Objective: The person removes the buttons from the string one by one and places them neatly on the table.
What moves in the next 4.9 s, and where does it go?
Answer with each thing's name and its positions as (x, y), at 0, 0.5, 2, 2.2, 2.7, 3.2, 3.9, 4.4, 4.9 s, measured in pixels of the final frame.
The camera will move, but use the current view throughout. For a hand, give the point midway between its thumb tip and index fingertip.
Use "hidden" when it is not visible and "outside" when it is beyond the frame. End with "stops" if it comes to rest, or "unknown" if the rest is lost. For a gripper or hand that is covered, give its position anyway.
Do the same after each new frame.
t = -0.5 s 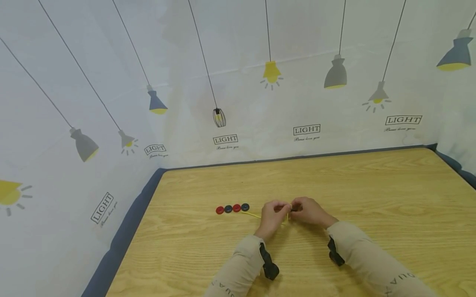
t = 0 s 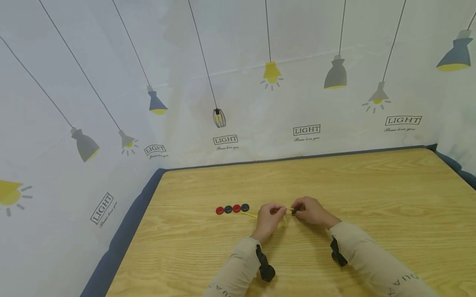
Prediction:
yellow string: (283, 221) (283, 225) (281, 224) (281, 224) (280, 227) (280, 230) (254, 218) (271, 208) (262, 207)
black button: (294, 211) (292, 211) (287, 213) (289, 212) (289, 209) (287, 207) (277, 206) (264, 207) (249, 206)
left hand: (284, 205) (283, 208) (281, 207) (280, 206) (279, 206) (286, 203) (278, 203) (266, 203) (252, 202)

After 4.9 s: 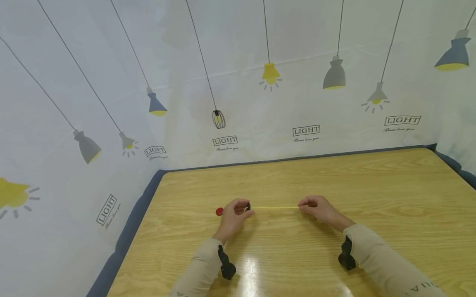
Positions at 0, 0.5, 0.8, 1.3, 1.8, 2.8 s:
black button: (248, 206) (235, 203) (229, 205) (216, 209) (208, 212) (212, 213)
left hand: (251, 203) (238, 200) (233, 202) (221, 205) (214, 208) (216, 210)

